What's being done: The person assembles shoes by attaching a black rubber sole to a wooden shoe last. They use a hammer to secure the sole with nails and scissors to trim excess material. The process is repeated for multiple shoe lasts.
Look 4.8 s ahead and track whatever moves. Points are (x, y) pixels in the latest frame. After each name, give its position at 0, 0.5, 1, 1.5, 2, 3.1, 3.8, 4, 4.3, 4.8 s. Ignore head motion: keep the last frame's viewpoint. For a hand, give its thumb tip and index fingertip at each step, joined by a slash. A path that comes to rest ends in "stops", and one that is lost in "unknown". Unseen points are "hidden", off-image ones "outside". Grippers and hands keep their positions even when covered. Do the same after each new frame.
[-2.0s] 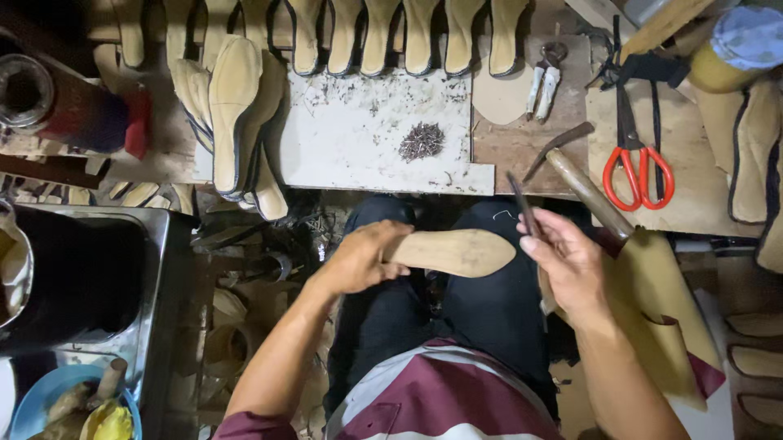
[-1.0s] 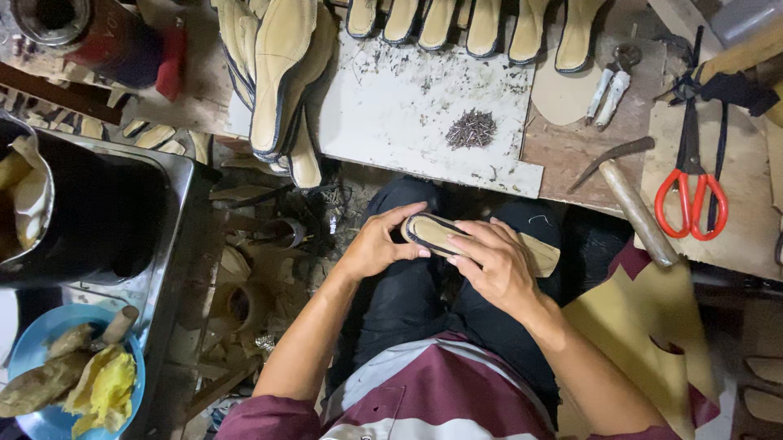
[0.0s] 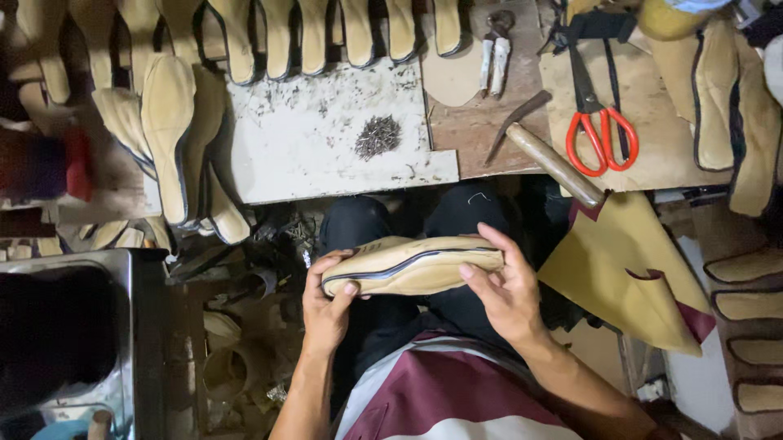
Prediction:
wooden shoe last: (410, 249) (425, 259) (418, 241) (397, 236) (382, 236) (443, 236) hidden hidden hidden hidden
tan sole with black edging: (416, 270) (431, 281) (430, 256) (410, 245) (396, 246) (406, 252) (422, 243) (422, 242) (420, 242) (411, 240)
left hand: (355, 284)/(341, 260) (370, 292)/(355, 265) (385, 253)/(375, 235) (372, 248)/(359, 229) (360, 246)/(343, 225) (357, 248)/(343, 226) (345, 246)/(333, 227) (343, 245)/(332, 226) (345, 254)/(328, 227) (327, 257)/(316, 219)
right hand: (467, 270)/(480, 231) (488, 276)/(498, 246) (465, 250)/(469, 232) (401, 268)/(401, 252) (381, 266)/(387, 248) (344, 244)/(345, 239) (327, 244)/(334, 240) (324, 244)/(331, 240) (315, 245)/(324, 240) (305, 249)/(313, 243)

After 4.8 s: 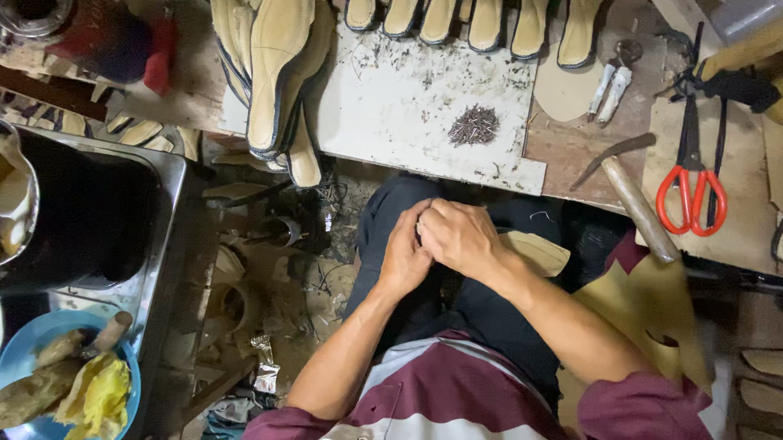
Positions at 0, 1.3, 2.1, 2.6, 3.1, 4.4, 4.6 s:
wooden shoe last: hidden (496, 251) (491, 253) (476, 245) (529, 287) hidden hidden
tan sole with black edging: (531, 252) (505, 264) (500, 267) (491, 264) (533, 306) (495, 327) (470, 311)
wooden-handled hammer: (631, 197) (485, 271) (472, 277) (521, 348) (576, 430) stops
left hand: (426, 240)/(428, 201) (446, 246)/(429, 216) (441, 249)/(426, 220) (440, 250)/(426, 223) (467, 307)/(451, 277) (499, 319)/(494, 290) (470, 282)/(468, 265)
right hand: (422, 227)/(430, 225) (490, 296)/(502, 248) (470, 301)/(481, 258) (510, 350)/(517, 329) (565, 345)/(587, 309) (504, 336)/(512, 297) (535, 282)/(536, 260)

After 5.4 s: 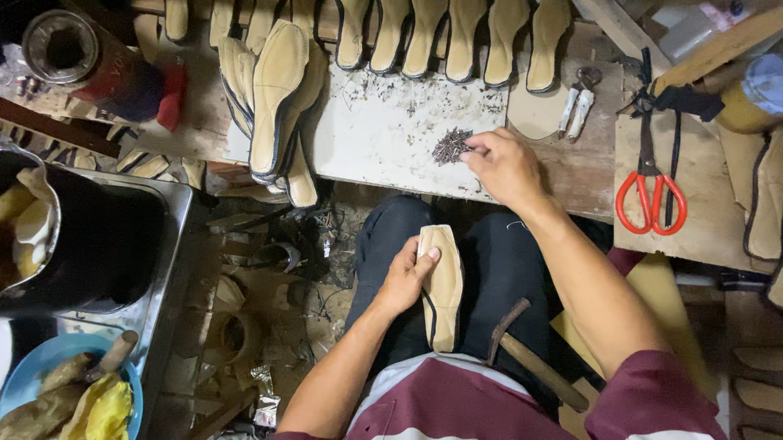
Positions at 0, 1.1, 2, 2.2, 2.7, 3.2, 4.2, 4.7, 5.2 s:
tan sole with black edging: (442, 284) (445, 285) (486, 303) (496, 310) (492, 308) (493, 298) (490, 298) (491, 296) (493, 292)
wooden-handled hammer: (531, 362) (531, 362) (531, 362) (531, 362) (531, 362) (566, 352) (568, 304) (567, 308) (567, 316)
small metal nail: hidden (478, 147) (518, 271) (525, 283) (508, 277) (507, 271) hidden hidden hidden
left hand: (438, 248)/(440, 238) (444, 248)/(445, 237) (516, 265)/(509, 248) (523, 276)/(520, 263) (509, 278)/(516, 273) (509, 267)/(514, 265) (513, 276)/(506, 263) (514, 273)/(505, 255) (517, 271)/(508, 253)
right hand: (462, 155)/(467, 142) (476, 134)/(471, 133) (521, 266)/(519, 265) (524, 277)/(521, 276) (507, 272)/(513, 272) (538, 368)/(546, 333) (552, 333)/(569, 302) (547, 328)/(564, 302) (548, 330)/(556, 312)

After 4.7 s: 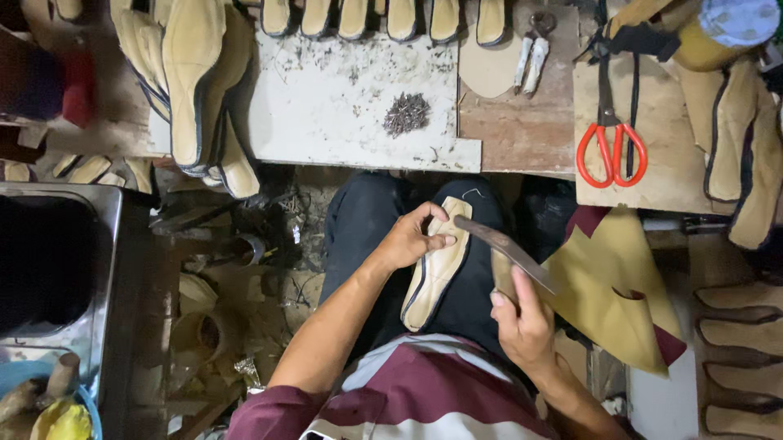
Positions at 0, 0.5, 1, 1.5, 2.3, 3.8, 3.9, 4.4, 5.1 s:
wooden shoe last: hidden hidden hidden (438, 275) (386, 269) (424, 304) (423, 303) (425, 309) (434, 319)
tan sole with black edging: (437, 265) (439, 261) (442, 265) (451, 258) (366, 201) (419, 227) (420, 227) (423, 231) (428, 241)
wooden-handled hammer: (504, 271) (510, 281) (496, 261) (515, 165) (517, 173) stops
red-handled scissors: (608, 128) (608, 128) (608, 128) (608, 128) (614, 141) (461, 286) (461, 286) (467, 286) (474, 287)
left hand: (458, 238)/(448, 220) (462, 235)/(452, 217) (463, 238)/(451, 211) (467, 266)/(440, 207) (366, 220)/(374, 207) (406, 249)/(418, 234) (408, 251)/(420, 236) (411, 257)/(424, 240) (424, 265)/(438, 250)
right hand: (495, 292)/(511, 263) (498, 294)/(505, 274) (495, 280)/(504, 256) (532, 190)/(524, 163) (612, 172)/(629, 148) (460, 301)/(480, 289) (461, 299)/(483, 291) (475, 300)/(491, 295) (476, 303)/(498, 297)

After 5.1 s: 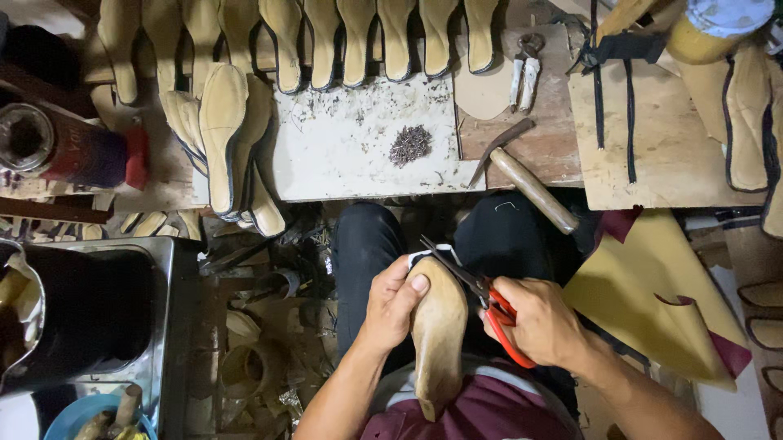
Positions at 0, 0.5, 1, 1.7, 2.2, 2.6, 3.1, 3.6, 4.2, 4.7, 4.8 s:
wooden shoe last: (438, 332) (461, 338) (373, 258) (323, 262) (315, 269) (318, 278) (332, 295) (327, 286) (311, 275) stops
tan sole with black edging: (426, 254) (469, 259) (392, 222) (335, 229) (329, 235) (329, 241) (337, 255) (335, 248) (327, 239) stops
red-handled scissors: (488, 299) (498, 258) (514, 253) (460, 297) (458, 305) (465, 309) (467, 310) (477, 308) (456, 315) (463, 314) (468, 307)
left hand: (423, 279)/(437, 263) (459, 278)/(471, 239) (449, 289)/(450, 263) (395, 279)/(388, 251) (390, 286)/(383, 259) (396, 296)/(389, 269) (416, 316)/(414, 295) (408, 309)/(403, 281) (381, 290)/(379, 263) (384, 297)/(380, 269) (388, 295)/(383, 270)
right hand: (483, 314)/(505, 307) (480, 286)/(489, 267) (480, 268)/(465, 262) (452, 316)/(463, 285) (450, 325)/(457, 288) (461, 325)/(479, 316) (462, 326)/(477, 309) (462, 320)/(482, 312) (445, 330)/(457, 301) (455, 326)/(474, 321) (459, 317)/(477, 311)

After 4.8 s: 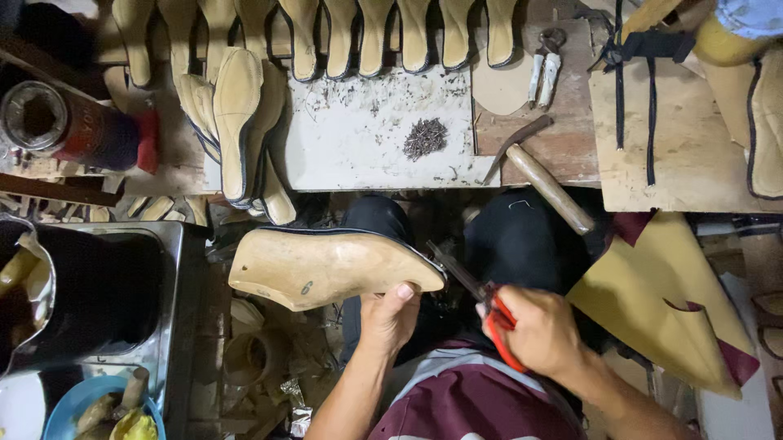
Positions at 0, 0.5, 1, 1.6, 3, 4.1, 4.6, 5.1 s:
wooden shoe last: (333, 265) (386, 286) (460, 309) (470, 273) hidden hidden hidden hidden
tan sole with black edging: (345, 230) (401, 264) (465, 303) (470, 267) hidden hidden hidden hidden
red-handled scissors: (488, 303) (643, 159) (643, 139) stops
left hand: (408, 287)/(403, 262) (427, 279)/(419, 260) (440, 253)/(455, 240) (437, 316)/(439, 250) unknown
right hand: (479, 312)/(497, 307) (633, 174)/(667, 183) (485, 299)/(460, 247) (474, 286)/(474, 229) (447, 288)/(449, 255) (430, 259)/(427, 235) (436, 267)/(435, 244) (483, 249)/(488, 226)

